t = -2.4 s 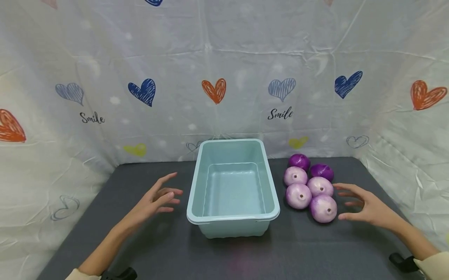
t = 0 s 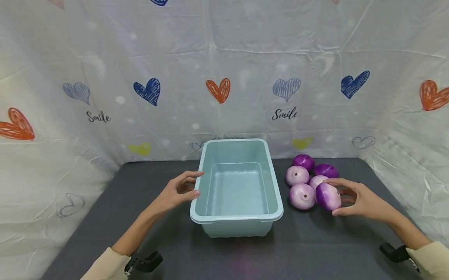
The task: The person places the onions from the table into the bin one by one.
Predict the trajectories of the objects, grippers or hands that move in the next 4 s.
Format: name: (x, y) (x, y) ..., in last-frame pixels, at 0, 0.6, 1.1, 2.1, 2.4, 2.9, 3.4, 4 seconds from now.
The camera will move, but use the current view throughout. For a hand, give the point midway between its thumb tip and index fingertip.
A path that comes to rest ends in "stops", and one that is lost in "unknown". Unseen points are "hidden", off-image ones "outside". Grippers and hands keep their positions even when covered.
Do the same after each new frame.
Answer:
purple and white onion: (328, 197) (320, 178) (309, 171) (286, 159) (277, 156) (263, 157) (233, 210) (233, 210)
right hand: (313, 193) (305, 178) (295, 171) (273, 160) (264, 156) (251, 156) (257, 155) (281, 160)

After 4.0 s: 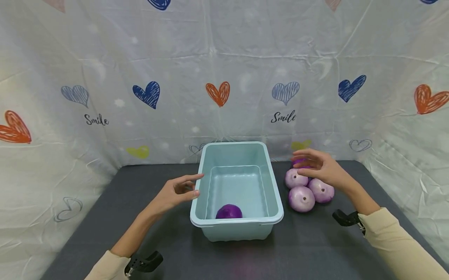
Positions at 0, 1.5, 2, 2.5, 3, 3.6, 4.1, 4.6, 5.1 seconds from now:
purple and white onion: (321, 191) (321, 191) (320, 191) (319, 189) (322, 188) (326, 182) (327, 173) (320, 168) (307, 162)
right hand: (280, 162) (311, 185) (307, 188) (305, 188) (307, 187) (311, 183) (313, 173) (306, 167) (294, 162)

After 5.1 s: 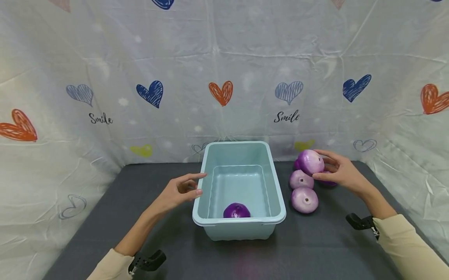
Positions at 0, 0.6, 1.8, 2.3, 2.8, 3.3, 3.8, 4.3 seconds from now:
purple and white onion: (311, 163) (299, 157) (268, 154) (247, 184) stops
right hand: (297, 162) (285, 157) (255, 154) (257, 153) (274, 156) (293, 157) (310, 163) (320, 168)

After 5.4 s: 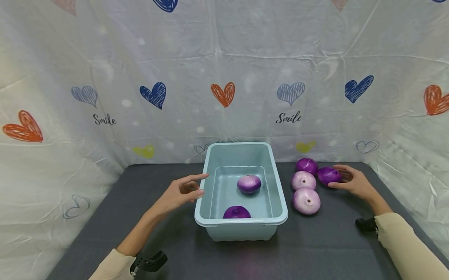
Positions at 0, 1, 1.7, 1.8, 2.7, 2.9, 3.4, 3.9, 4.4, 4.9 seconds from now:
purple onion: (329, 177) (334, 176) (336, 173) (335, 173) (319, 170) (317, 170) (302, 166) (291, 158) (277, 149) (260, 149)
right hand: (315, 174) (319, 173) (322, 171) (321, 171) (308, 169) (304, 168) (290, 164) (279, 156) (265, 147) (250, 147)

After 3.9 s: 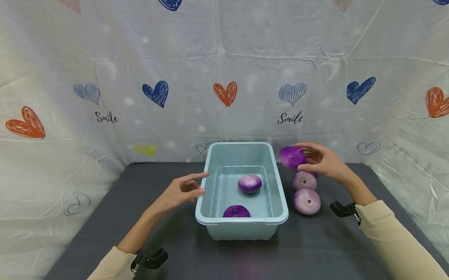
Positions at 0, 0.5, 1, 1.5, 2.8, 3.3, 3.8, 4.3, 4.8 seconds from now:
purple onion: (293, 158) (279, 148) (263, 148) (252, 207) stops
right hand: (280, 156) (267, 147) (252, 147) (260, 147) (299, 174) (301, 191) (296, 198) (290, 199) (289, 199)

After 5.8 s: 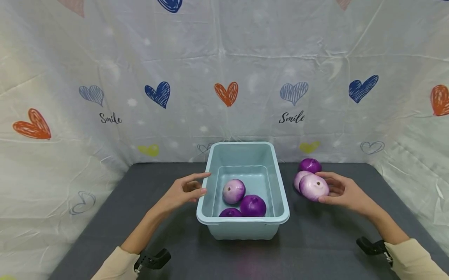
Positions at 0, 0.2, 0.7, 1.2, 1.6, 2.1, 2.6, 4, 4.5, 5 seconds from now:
purple and white onion: (314, 187) (313, 184) (309, 177) (302, 169) (292, 166) (280, 163) (265, 171) (249, 180) stops
right hand: (301, 185) (300, 182) (297, 175) (290, 167) (280, 164) (268, 161) (259, 161) (301, 176) (297, 180) (291, 180)

